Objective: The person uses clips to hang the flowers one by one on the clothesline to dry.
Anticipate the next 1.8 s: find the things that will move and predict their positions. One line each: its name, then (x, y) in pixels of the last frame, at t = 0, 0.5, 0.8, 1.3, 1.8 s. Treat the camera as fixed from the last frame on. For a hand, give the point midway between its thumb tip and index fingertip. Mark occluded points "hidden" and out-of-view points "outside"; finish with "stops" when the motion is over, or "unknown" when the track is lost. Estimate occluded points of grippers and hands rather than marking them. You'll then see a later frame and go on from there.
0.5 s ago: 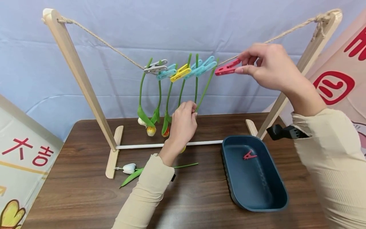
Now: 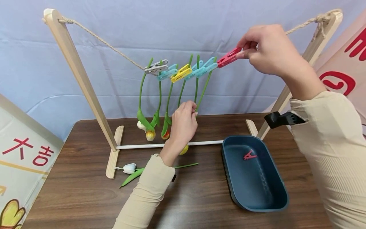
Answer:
red clothespin: (229, 58) (222, 66) (221, 68) (221, 70) (223, 67)
yellow tulip: (197, 110) (200, 109) (203, 109) stops
left hand: (200, 110) (203, 110) (206, 112) (208, 112) (210, 109)
right hand: (243, 51) (234, 59) (234, 62) (233, 65) (236, 61)

